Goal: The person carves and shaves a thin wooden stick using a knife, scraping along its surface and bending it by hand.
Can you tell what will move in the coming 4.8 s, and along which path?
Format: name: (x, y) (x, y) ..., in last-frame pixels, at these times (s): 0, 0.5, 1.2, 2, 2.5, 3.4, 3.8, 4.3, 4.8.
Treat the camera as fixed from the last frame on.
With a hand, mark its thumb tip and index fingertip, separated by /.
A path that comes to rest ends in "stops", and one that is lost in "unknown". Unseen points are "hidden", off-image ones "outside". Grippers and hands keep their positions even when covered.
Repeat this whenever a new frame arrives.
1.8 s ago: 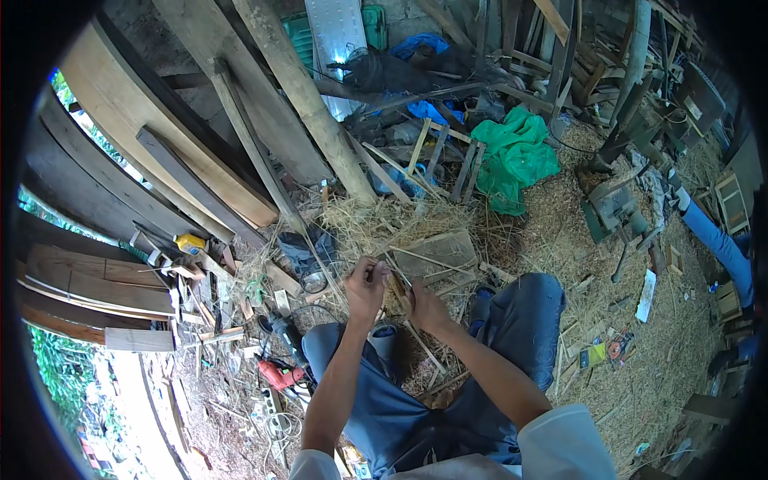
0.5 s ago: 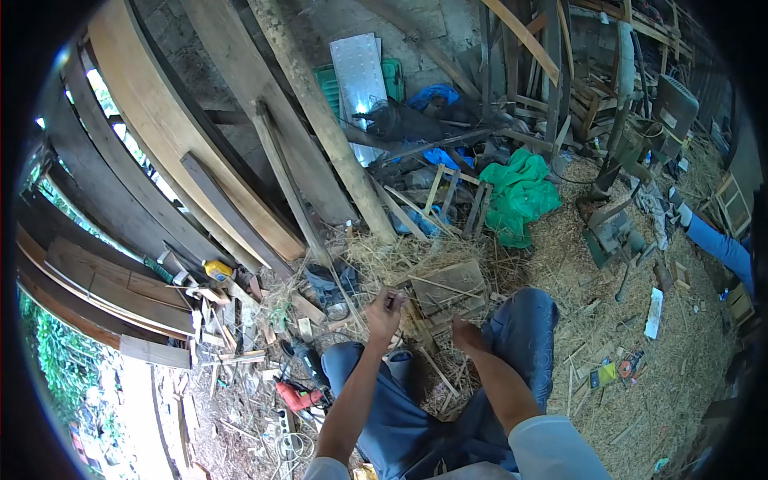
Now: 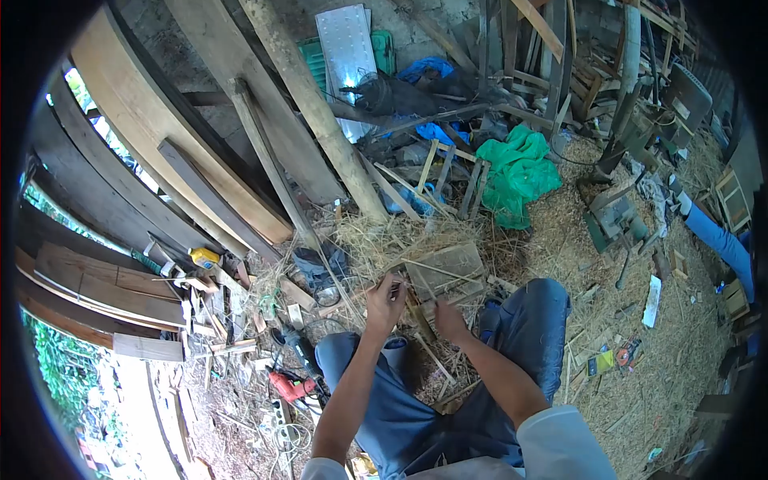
knife with dark handle: (430, 290) hidden hidden hidden (425, 185) (263, 284) (306, 285) (392, 253) (414, 209)
thin wooden stick: hidden hidden hidden hidden (352, 295) (293, 378) (307, 363) (341, 295) (357, 292)
left hand: (404, 284)/(400, 281) (397, 277)/(393, 275) (397, 276)/(393, 275) (393, 279)/(389, 278) (315, 334)/(310, 334) (292, 388)/(302, 380) (297, 347)/(304, 341) (341, 281)/(354, 288) (355, 283)/(368, 290)
right hand: (434, 309)/(436, 305) (433, 297)/(438, 297) (436, 307)/(440, 305) (439, 312)/(444, 303) (407, 214)/(407, 215) (284, 335)/(278, 322) (306, 293)/(298, 280) (377, 250)/(391, 250) (418, 207)/(423, 213)

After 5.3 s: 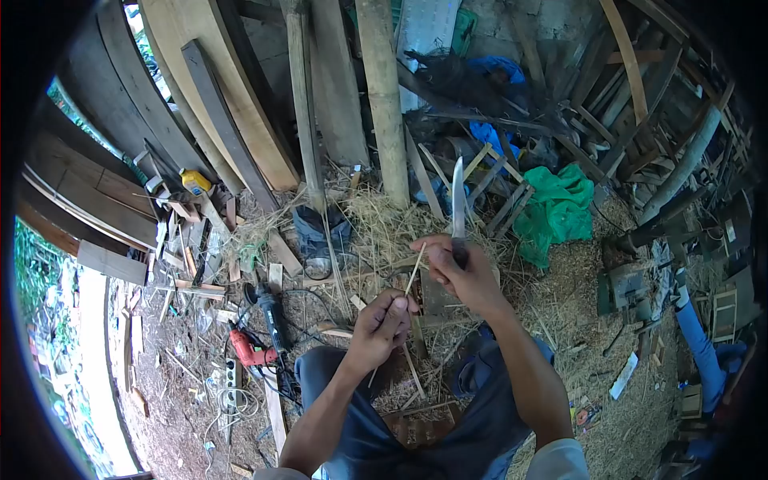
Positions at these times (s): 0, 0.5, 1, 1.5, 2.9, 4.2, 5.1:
knife with dark handle: (458, 222) (492, 215) (420, 311) (451, 262) (453, 247) (447, 261) (502, 218)
thin wooden stick: (400, 307) (429, 299) (432, 286) (426, 293) (417, 299) (412, 301) (433, 300)
left hand: (402, 299)/(414, 307) (421, 310)/(430, 314) (416, 314)/(425, 322) (418, 312)/(426, 322) (412, 313)/(419, 309) (411, 313)/(417, 315) (426, 318)/(431, 316)
right hand: (433, 245)/(424, 256) (463, 235)/(459, 244) (436, 306)/(437, 302) (459, 268)/(465, 270) (467, 245)/(473, 248) (461, 259)/(465, 260) (473, 241)/(466, 246)

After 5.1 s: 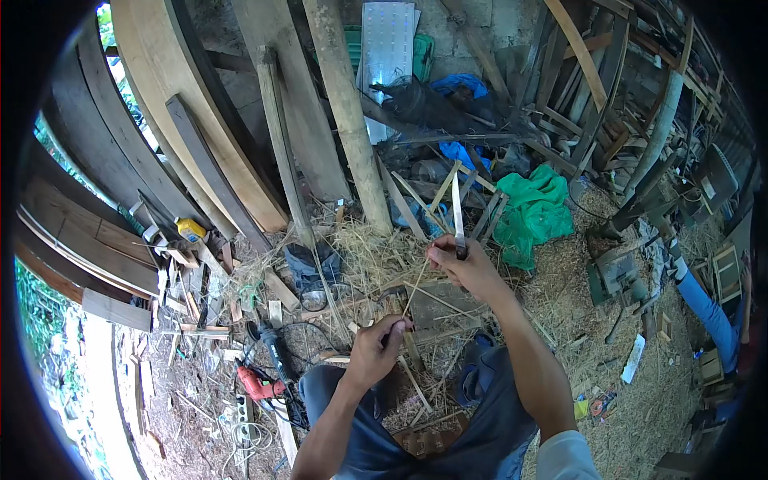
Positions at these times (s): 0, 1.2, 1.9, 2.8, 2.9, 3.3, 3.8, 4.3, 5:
knife with dark handle: (458, 226) (451, 237) (458, 262) (446, 269) (445, 270) (430, 288) (439, 275) (444, 307) (393, 346)
thin wooden stick: (407, 307) (405, 320) (405, 317) (403, 318) (402, 318) (370, 299) (390, 320) (377, 309) (395, 312)
left hand: (402, 325)/(408, 323) (407, 324)/(405, 320) (407, 325)/(402, 318) (404, 321)/(404, 316) (404, 319)/(403, 313) (368, 304)/(369, 299) (362, 340)/(378, 345) (368, 346)/(383, 350) (381, 358)/(389, 362)
right hand: (434, 251)/(431, 256) (428, 270)/(422, 268) (443, 250)/(431, 261) (421, 271)/(420, 274) (421, 272)/(420, 274) (411, 302)/(407, 295) (424, 285)/(421, 280) (434, 304)/(424, 286) (387, 353)/(378, 341)

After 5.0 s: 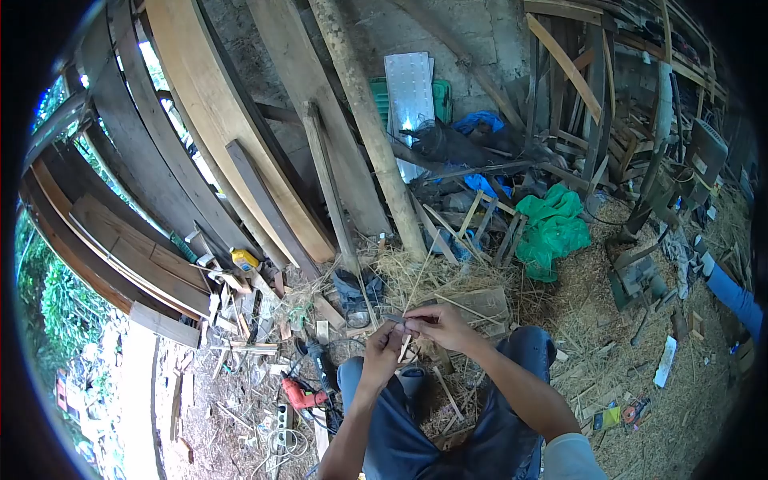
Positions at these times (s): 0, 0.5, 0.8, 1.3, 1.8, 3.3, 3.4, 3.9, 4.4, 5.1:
knife with dark handle: (414, 320) (442, 295) (425, 309) (440, 284) (495, 258) (449, 311) (451, 313) (492, 278) (435, 318) (464, 298)
thin wooden stick: (414, 292) (423, 298) (422, 298) (429, 309) (422, 313) (433, 318) (435, 316) (400, 325) (417, 309) (416, 312)
left hand: (403, 325)/(410, 331) (409, 332)/(417, 341) (411, 333)/(421, 341) (411, 342)/(421, 353) (398, 358)/(407, 367) (409, 353)/(415, 365) (409, 353)/(415, 366) (374, 363)/(381, 373) (394, 349)/(402, 360) (393, 355)/(401, 363)
right hand: (408, 324)/(403, 317) (435, 290)/(431, 290) (423, 305)/(419, 311) (440, 284)/(436, 291) (495, 247)/(488, 255) (443, 307)/(439, 313) (445, 307)/(441, 314) (485, 268)/(480, 271) (424, 307)/(418, 310) (454, 287)/(447, 289)

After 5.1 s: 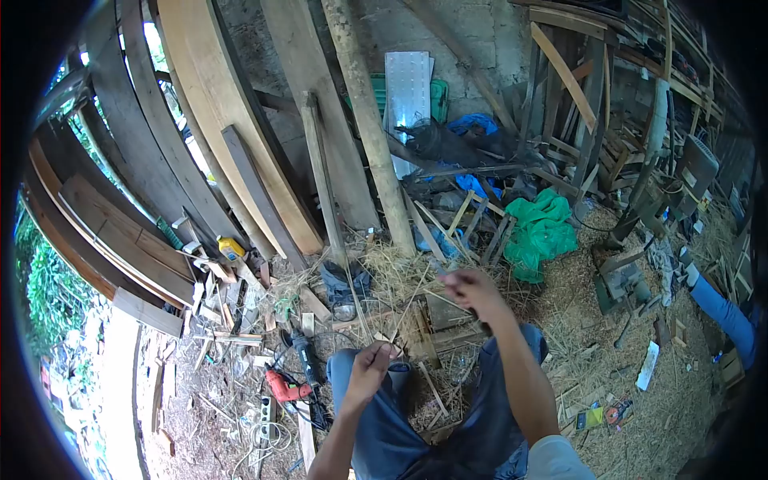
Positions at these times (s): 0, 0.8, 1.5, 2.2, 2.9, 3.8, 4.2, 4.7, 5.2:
knife with dark handle: (458, 292) (468, 293) (440, 303) (436, 308) (459, 297) (440, 296) (428, 311) (434, 308) (421, 329)
thin wooden stick: (410, 304) (428, 309) (411, 310) (412, 308) (426, 316) (397, 314) (404, 311) (414, 316) (402, 311)
left hand: (387, 345)/(394, 353) (398, 351)/(400, 347) (383, 349)/(384, 346) (392, 347)/(396, 347) (398, 359)/(399, 358) (372, 360)/(379, 367) (388, 352)/(395, 360) (395, 350)/(401, 356) (386, 349)/(395, 359)
right hand: (449, 280)/(441, 282) (458, 279)/(453, 283) (431, 286)/(421, 292) (426, 298)/(424, 304) (446, 288)/(442, 293) (434, 276)/(421, 277) (418, 297)/(413, 300) (423, 300)/(418, 309) (409, 316)/(400, 312)

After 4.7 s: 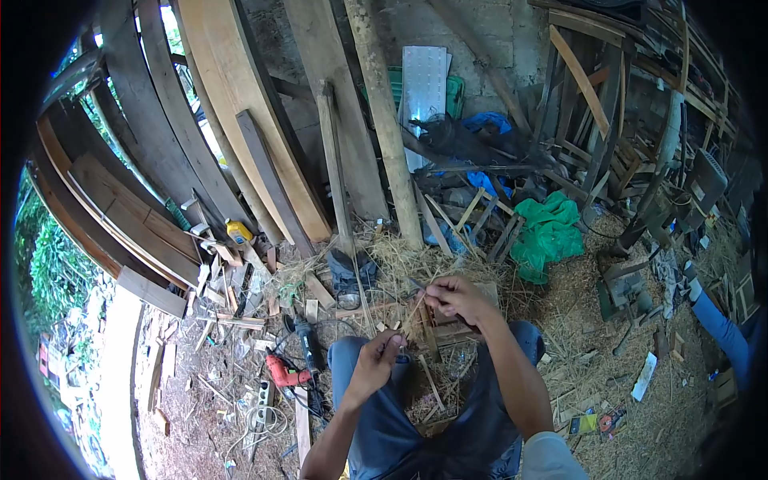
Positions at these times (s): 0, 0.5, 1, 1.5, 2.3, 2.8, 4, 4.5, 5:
knife with dark handle: (439, 300) (425, 319) (446, 301) (459, 292) (448, 298) (457, 296) (481, 287) (414, 309) (467, 270)
thin wooden stick: (419, 306) (408, 300) (418, 307) (397, 293) (374, 288) (416, 303) (430, 303) (414, 284) (429, 304)
left hand: (399, 338)/(404, 345) (390, 338)/(398, 348) (395, 340)/(402, 350) (389, 327)/(400, 329) (331, 283)/(334, 283) (394, 341)/(395, 339) (396, 348)/(397, 345) (398, 323)/(400, 324) (402, 345)/(405, 344)
right hand: (428, 291)/(423, 300) (414, 306)/(405, 302) (432, 291)/(427, 295) (442, 276)/(447, 286) (426, 298)/(426, 296) (449, 265)/(442, 267) (466, 259)/(459, 261) (407, 303)/(401, 310) (458, 260)/(452, 269)

